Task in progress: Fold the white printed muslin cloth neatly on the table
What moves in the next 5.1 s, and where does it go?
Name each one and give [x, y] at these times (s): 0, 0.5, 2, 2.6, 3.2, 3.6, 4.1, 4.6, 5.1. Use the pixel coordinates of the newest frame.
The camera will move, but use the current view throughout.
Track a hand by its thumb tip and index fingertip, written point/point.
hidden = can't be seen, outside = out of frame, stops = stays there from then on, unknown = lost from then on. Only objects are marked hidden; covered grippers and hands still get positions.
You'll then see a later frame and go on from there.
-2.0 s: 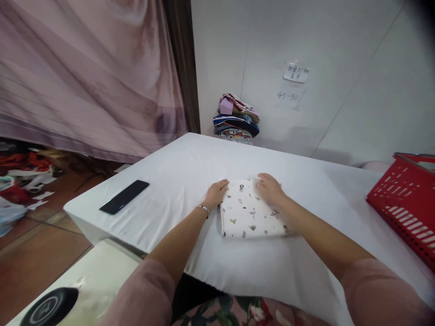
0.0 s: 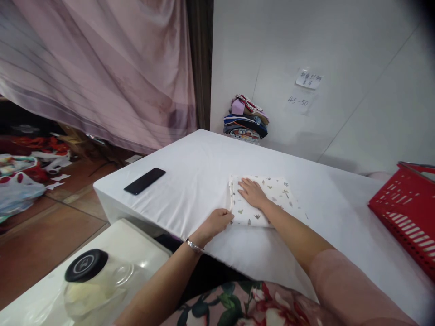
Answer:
white printed muslin cloth: [265, 200] [265, 201] [256, 203] [261, 203] [261, 206] [266, 202] [261, 168] [254, 194] [255, 195]
left hand: [236, 215]/[228, 222] [233, 223]/[228, 228] [233, 194]/[234, 185] [244, 179]/[243, 173] [247, 183]/[248, 177] [248, 180]/[249, 178] [244, 179]/[249, 176] [235, 214]/[245, 207] [247, 208]/[248, 208]
right hand: [240, 190]/[238, 183] [240, 191]/[238, 183] [254, 186]/[253, 178] [270, 183]/[267, 177] [273, 186]/[271, 182] [282, 182]/[275, 174] [293, 180]/[284, 176] [285, 217]/[273, 209] [270, 210]/[264, 209]

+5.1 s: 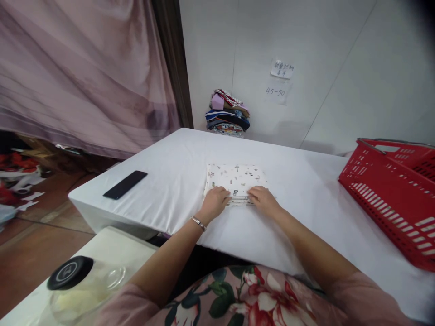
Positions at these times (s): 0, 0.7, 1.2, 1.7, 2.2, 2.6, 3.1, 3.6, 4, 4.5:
left hand: [230, 197]/[231, 197] [230, 193]/[229, 198] [230, 198]/[230, 199] [229, 200]/[230, 200] [228, 199]/[229, 199] [228, 199]/[230, 199] [229, 199]/[228, 200] [231, 197]/[230, 199] [228, 204]/[232, 202] [200, 200]/[202, 199]
right hand: [250, 196]/[246, 196] [254, 193]/[250, 194] [255, 197]/[250, 197] [263, 201]/[258, 196] [277, 197]/[274, 193] [276, 197]/[272, 195] [274, 198]/[269, 196] [265, 196]/[260, 198] [254, 200]/[249, 197] [240, 200]/[235, 200]

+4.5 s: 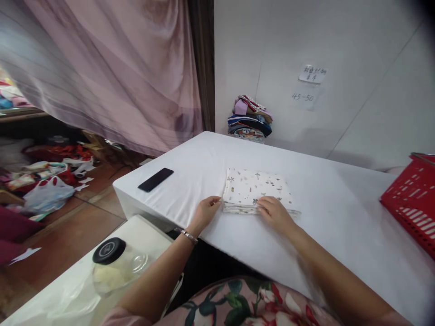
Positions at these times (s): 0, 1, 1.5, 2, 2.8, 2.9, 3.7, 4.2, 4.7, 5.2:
white printed muslin cloth: [257, 191] [257, 191] [258, 191] [258, 192] [260, 198] [262, 198] [266, 196] [266, 195] [265, 194] [258, 184]
left hand: [220, 202]/[221, 201] [223, 205]/[224, 208] [228, 198]/[225, 191] [230, 197]/[221, 185] [243, 210]/[233, 196] [244, 210]/[234, 198] [226, 182]/[227, 176] [229, 181]/[235, 177] [228, 181]/[235, 175] [225, 189]/[231, 185]
right hand: [260, 208]/[255, 206] [232, 205]/[230, 207] [238, 212]/[232, 208] [291, 199]/[291, 196] [279, 193]/[278, 183] [266, 196]/[264, 186] [233, 226]/[234, 203] [240, 224]/[233, 208] [240, 225]/[233, 210] [272, 213]/[259, 206]

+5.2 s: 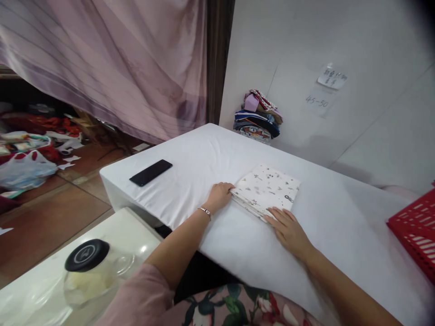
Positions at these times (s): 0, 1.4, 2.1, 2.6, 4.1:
left hand: [229, 192]/[235, 189] [232, 195]/[240, 189] [249, 202]/[252, 201] [249, 201]/[252, 200] [253, 205]/[254, 203]
right hand: [279, 226]/[265, 217] [266, 215]/[261, 211] [265, 208]/[262, 213] stops

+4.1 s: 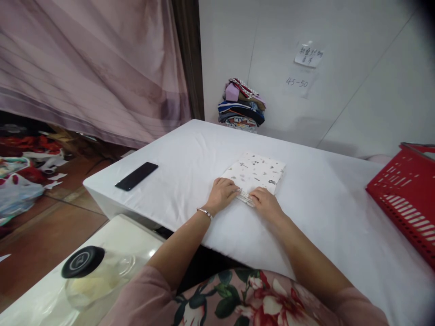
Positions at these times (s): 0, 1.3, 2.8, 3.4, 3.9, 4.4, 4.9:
left hand: [239, 192]/[240, 190] [237, 191]/[238, 189] [233, 189]/[234, 190] [233, 192]/[233, 193] [223, 186]/[226, 181] [219, 187]/[223, 178] [219, 184]/[223, 180]

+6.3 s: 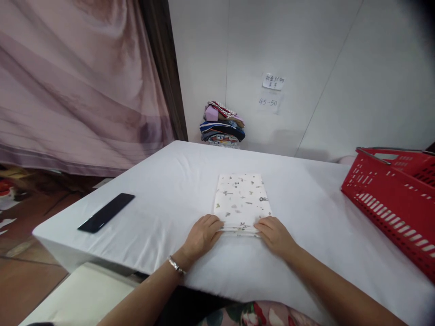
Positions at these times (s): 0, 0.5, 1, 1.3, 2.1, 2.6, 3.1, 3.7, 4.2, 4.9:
white printed muslin cloth: [241, 203] [242, 201] [243, 203] [244, 202] [244, 205] [244, 206] [232, 197] [229, 196] [239, 199] [239, 199]
left hand: [222, 231]/[225, 228] [237, 224]/[241, 213] [237, 225]/[240, 213] [236, 227]/[241, 215] [239, 212]/[237, 200] [224, 200]/[218, 187] [222, 197]/[219, 186] [239, 230]/[243, 213] [205, 224]/[215, 211] [219, 217]/[221, 213]
right hand: [259, 231]/[255, 230] [265, 220]/[259, 215] [259, 183]/[262, 187] [262, 184]/[263, 187] [244, 188]/[250, 182] [254, 186]/[255, 181] [252, 184]/[252, 181] [257, 182]/[257, 177] [273, 207]/[273, 207] [239, 214]/[233, 212]

